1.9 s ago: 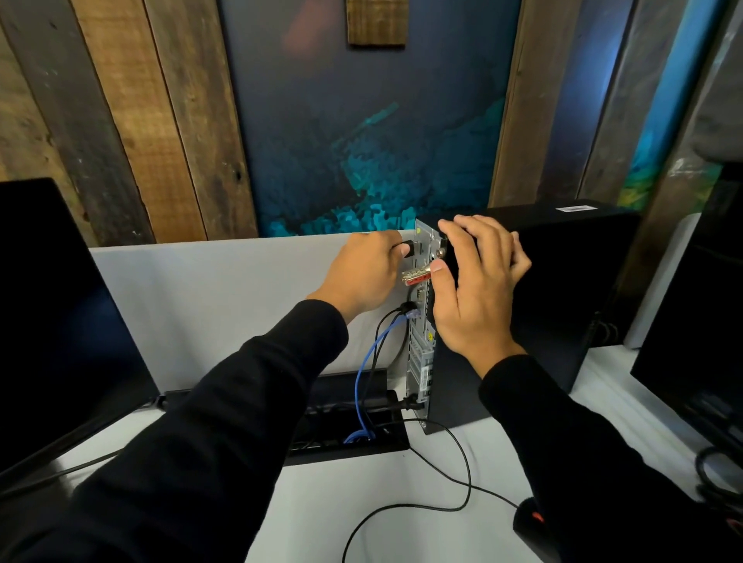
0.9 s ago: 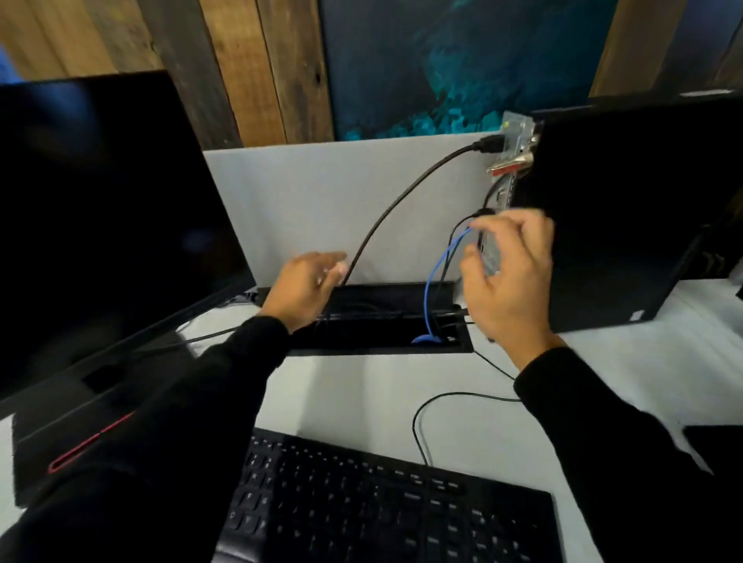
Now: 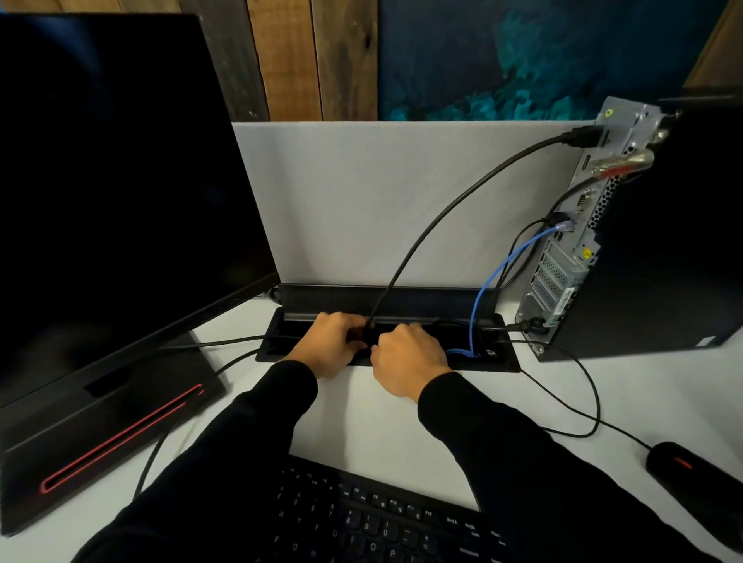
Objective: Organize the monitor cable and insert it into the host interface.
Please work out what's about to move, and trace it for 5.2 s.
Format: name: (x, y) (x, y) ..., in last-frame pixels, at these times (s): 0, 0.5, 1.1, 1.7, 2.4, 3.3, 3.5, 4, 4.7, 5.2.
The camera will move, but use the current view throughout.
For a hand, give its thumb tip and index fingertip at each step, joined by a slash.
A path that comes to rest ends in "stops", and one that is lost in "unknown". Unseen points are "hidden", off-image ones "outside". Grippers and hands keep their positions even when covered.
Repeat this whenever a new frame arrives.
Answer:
black monitor cable with adapter: (151, 461) (151, 461) (151, 461) (151, 461) (151, 461) (151, 461) (151, 461) (151, 461) outside (403, 411)
left hand: (361, 344)/(372, 329) (362, 341)/(373, 340) (349, 335)/(381, 323) (371, 340)/(355, 340) (362, 332)/(350, 351) (437, 423)/(447, 423) (417, 431)/(428, 408) (403, 438)/(407, 416) (246, 478)/(276, 474) (317, 471)/(315, 451)
right hand: (378, 346)/(389, 352) (410, 342)/(396, 340) (397, 343)/(389, 353) (367, 354)/(396, 367) (391, 362)/(391, 346) (546, 411)/(528, 375) (529, 418)/(521, 381) (499, 426)/(505, 378) outside (511, 370)/(507, 392)

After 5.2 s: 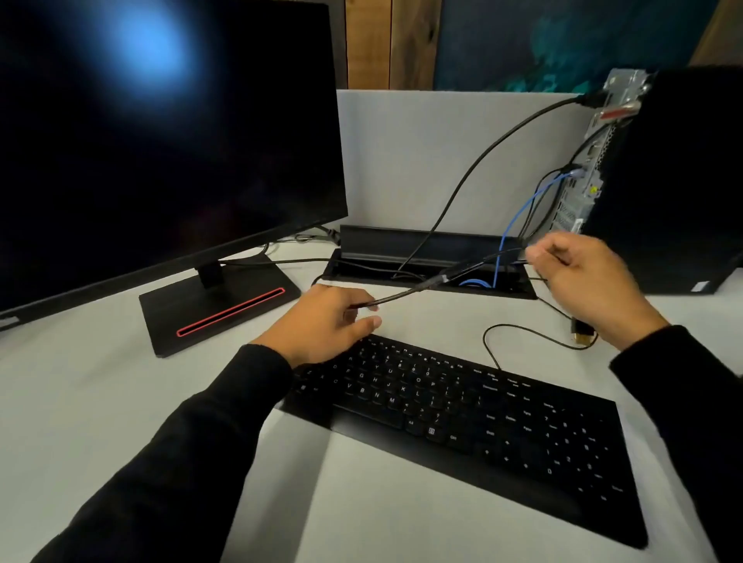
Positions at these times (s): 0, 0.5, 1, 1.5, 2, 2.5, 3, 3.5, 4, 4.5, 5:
black monitor cable with adapter: (447, 279) (525, 241) (561, 231) (521, 232) (475, 266) (505, 240) (525, 167) (552, 132) (421, 189) (577, 114) (572, 119)
left hand: (383, 316)/(379, 312) (378, 251)/(379, 262) (449, 154)/(452, 169) (381, 215)/(384, 227) (363, 260)/(358, 271) (535, 211)/(536, 182) (530, 146)/(533, 164) (597, 94)/(608, 78) (584, 98)/(574, 101) (602, 65)/(581, 84) (590, 92)/(588, 89)
right hand: (528, 249)/(524, 266) (589, 256)/(603, 245) (529, 253)/(542, 252) (541, 219)/(548, 204) (547, 231)/(532, 227) (540, 198)/(529, 200) (597, 142)/(588, 135) (612, 65)/(611, 69) (663, 59)/(643, 58) (662, 61)/(642, 61) (661, 65)/(644, 60)

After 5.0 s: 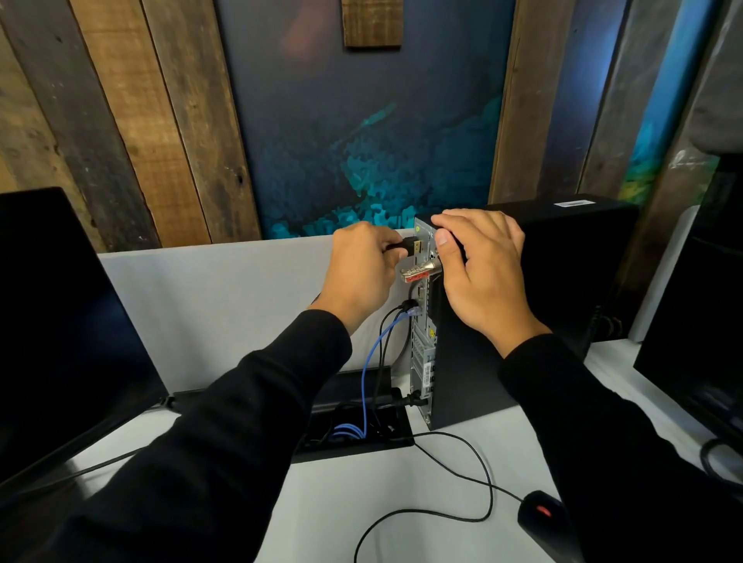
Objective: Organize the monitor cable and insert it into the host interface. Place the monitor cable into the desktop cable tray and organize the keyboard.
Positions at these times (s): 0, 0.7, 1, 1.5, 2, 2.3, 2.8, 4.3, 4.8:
black monitor cable with adapter: (406, 245) (407, 248) (406, 246) (406, 244) (307, 322) (350, 355) (341, 362) (337, 373) (330, 343)
left hand: (399, 245)/(398, 239) (390, 246)/(395, 239) (393, 245)/(395, 243) (402, 246)/(395, 246) (377, 272)/(388, 249) (365, 393)/(372, 383) (371, 491)/(369, 484) (284, 507)/(253, 535) (247, 442)/(233, 458)
right hand: (447, 228)/(436, 216) (447, 228)/(436, 218) (448, 227)/(436, 217) (447, 224)/(435, 220) (439, 238)/(437, 215) (441, 276)/(453, 239) (438, 460)/(434, 426) outside (360, 559)/(365, 487)

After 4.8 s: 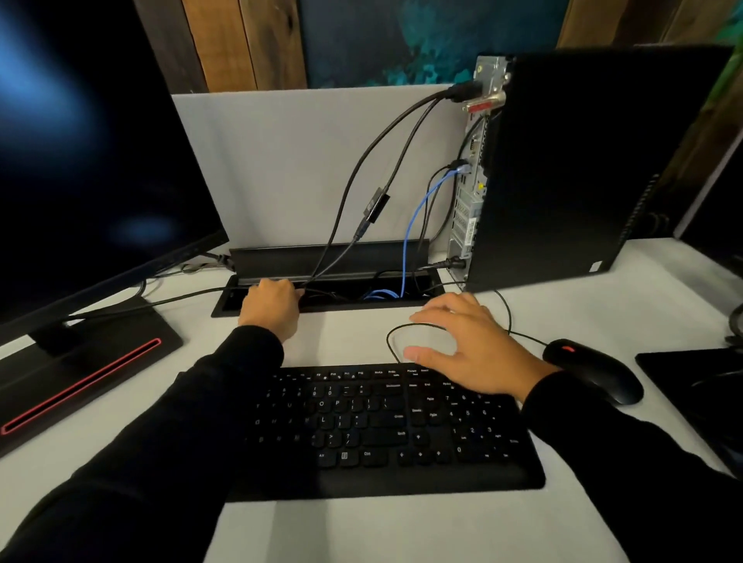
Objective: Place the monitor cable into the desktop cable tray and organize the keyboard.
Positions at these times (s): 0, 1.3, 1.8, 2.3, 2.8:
left hand: (298, 289)/(285, 303) (299, 293)/(285, 280) (374, 399)/(364, 354) (373, 425)/(366, 364) (375, 415)/(367, 358)
right hand: (408, 351)/(407, 318) (431, 350)/(430, 329) (423, 414)/(423, 354) (412, 428)/(422, 352) (415, 418)/(426, 353)

